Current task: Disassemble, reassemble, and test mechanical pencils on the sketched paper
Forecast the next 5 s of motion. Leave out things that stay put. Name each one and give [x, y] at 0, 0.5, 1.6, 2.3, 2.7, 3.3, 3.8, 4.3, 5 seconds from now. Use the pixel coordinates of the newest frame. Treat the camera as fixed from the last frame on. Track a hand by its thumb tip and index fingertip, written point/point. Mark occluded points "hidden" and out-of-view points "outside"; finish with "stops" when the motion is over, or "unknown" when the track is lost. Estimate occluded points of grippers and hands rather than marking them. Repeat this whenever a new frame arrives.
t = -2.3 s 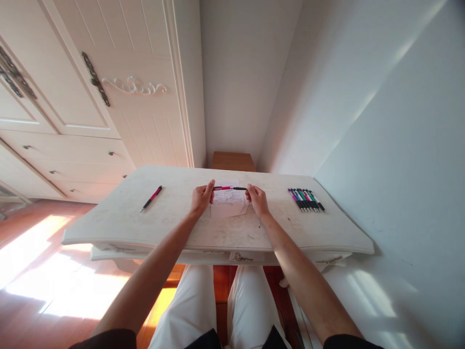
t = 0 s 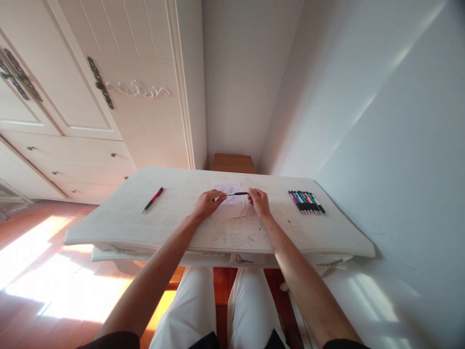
black pencil grip section: [241, 193] [249, 190] [244, 193] [242, 193] [241, 194] [243, 196] [246, 194] [241, 194] [232, 198]
left hand: [226, 197]/[228, 195] [219, 193]/[222, 192] [218, 192]/[222, 191] [221, 193]/[223, 191] [219, 192]/[223, 192] [214, 192]/[219, 192] [212, 193]/[216, 192] [216, 193]/[217, 193] [229, 200]/[229, 198]
right hand: [249, 188]/[249, 198] [258, 188]/[256, 197] [252, 189]/[251, 199] [249, 189]/[250, 198] [249, 190]/[251, 201] [251, 191]/[253, 201] [253, 190]/[253, 201] [249, 190]/[249, 201] [239, 193]/[240, 205]

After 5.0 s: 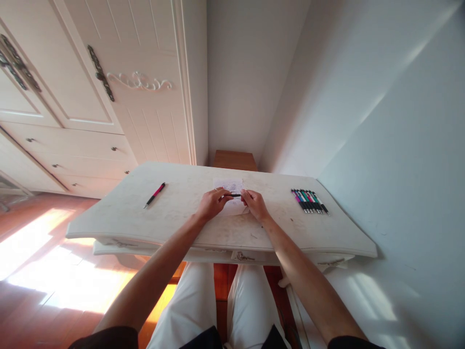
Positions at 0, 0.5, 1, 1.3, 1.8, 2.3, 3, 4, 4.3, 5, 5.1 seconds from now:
black pencil grip section: [235, 195] [236, 195] [237, 195] [238, 196] [238, 196] [233, 192] [233, 193] [228, 186] [223, 189] [225, 194] [225, 194]
left hand: [232, 197]/[231, 195] [229, 195]/[230, 199] [231, 195]/[231, 198] [235, 198]/[234, 197] [233, 191]/[229, 205] [229, 188]/[226, 202] [229, 188]/[226, 201] [224, 186]/[224, 191] [221, 189]/[222, 189] stops
right hand: [243, 190]/[243, 202] [243, 190]/[243, 202] [243, 190]/[243, 202] [244, 188]/[247, 202] [245, 188]/[245, 200] [242, 190]/[239, 187] [241, 191]/[237, 188] [245, 192]/[244, 190] [248, 195]/[245, 195] stops

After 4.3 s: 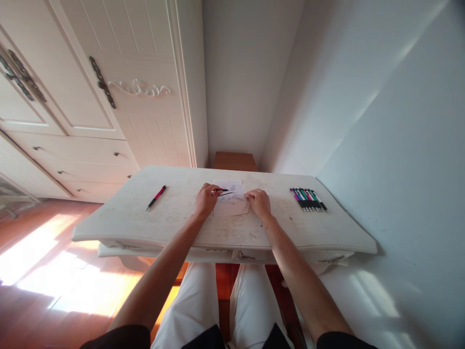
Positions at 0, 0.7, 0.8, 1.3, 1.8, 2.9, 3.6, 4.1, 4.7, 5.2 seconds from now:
pink pencil barrel: [217, 191] [218, 194] [218, 194] [216, 192] [216, 192] [212, 191] [207, 190] [208, 187] [207, 191] [208, 192]
left hand: [220, 190]/[221, 190] [220, 193]/[223, 190] [221, 194]/[223, 190] [210, 185]/[213, 187] [208, 187]/[210, 189] [210, 190]/[212, 191] [204, 190]/[208, 188] [204, 187]/[208, 187] [203, 190]/[208, 189] [205, 192]/[208, 191]
right hand: [247, 196]/[244, 196] [248, 194]/[245, 194] [248, 194]/[245, 195] [256, 187]/[252, 194] [253, 184]/[258, 199] [263, 187]/[252, 188] [258, 184]/[248, 191] [251, 186]/[244, 194] [247, 188]/[242, 196] [244, 190]/[240, 197]

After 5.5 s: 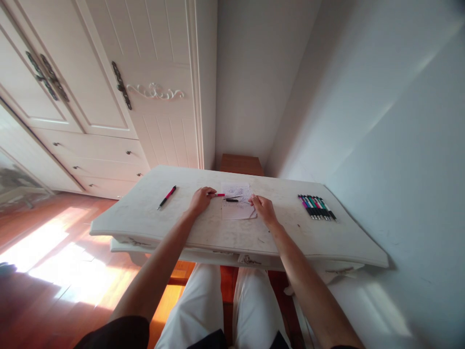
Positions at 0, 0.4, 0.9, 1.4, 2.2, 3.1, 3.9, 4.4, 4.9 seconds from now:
pink pencil barrel: [217, 195] [217, 195] [217, 194] [218, 192] [217, 185] [219, 189] [224, 195] stops
left hand: [214, 194]/[217, 193] [214, 194]/[217, 193] [213, 193]/[218, 193] [214, 191]/[217, 190] [214, 185]/[214, 183] [219, 188]/[217, 187] [222, 194]/[221, 192] stops
right hand: [253, 195]/[248, 201] [253, 195]/[249, 202] [253, 195]/[249, 202] [250, 199]/[248, 204] [228, 204]/[225, 204] [228, 206]/[228, 206] [239, 193]/[237, 193] [235, 196]/[234, 194] [234, 197]/[233, 194]

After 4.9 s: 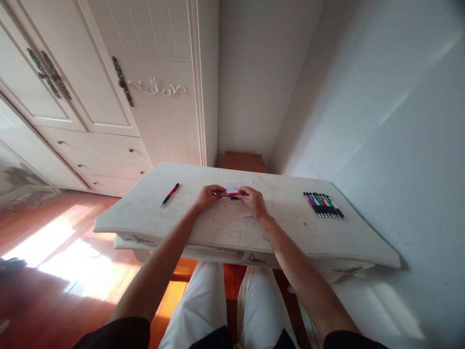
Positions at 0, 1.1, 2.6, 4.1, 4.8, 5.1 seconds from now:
pink pencil barrel: [230, 195] [223, 183] [226, 192] [227, 192] stops
left hand: [227, 194]/[226, 192] [221, 184]/[221, 183] [224, 191]/[222, 188] [225, 191]/[224, 190] [229, 199]/[228, 196] [228, 196]/[227, 195]
right hand: [238, 195]/[237, 191] [243, 193]/[237, 188] [246, 190]/[238, 186] [244, 190]/[237, 185] stops

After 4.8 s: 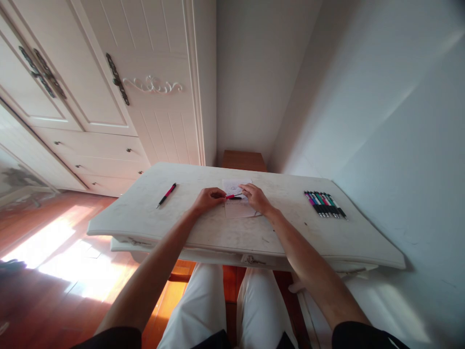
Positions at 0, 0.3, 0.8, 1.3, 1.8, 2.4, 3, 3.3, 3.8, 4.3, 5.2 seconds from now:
right hand: [242, 191]/[236, 186] [241, 191]/[236, 187] [251, 188]/[251, 188] [250, 199]/[250, 199] [250, 196]/[250, 197] [248, 193]/[247, 189] [249, 193]/[246, 188] [250, 193]/[247, 189] [249, 194]/[246, 190] [244, 196]/[240, 193] [240, 198]/[236, 192]

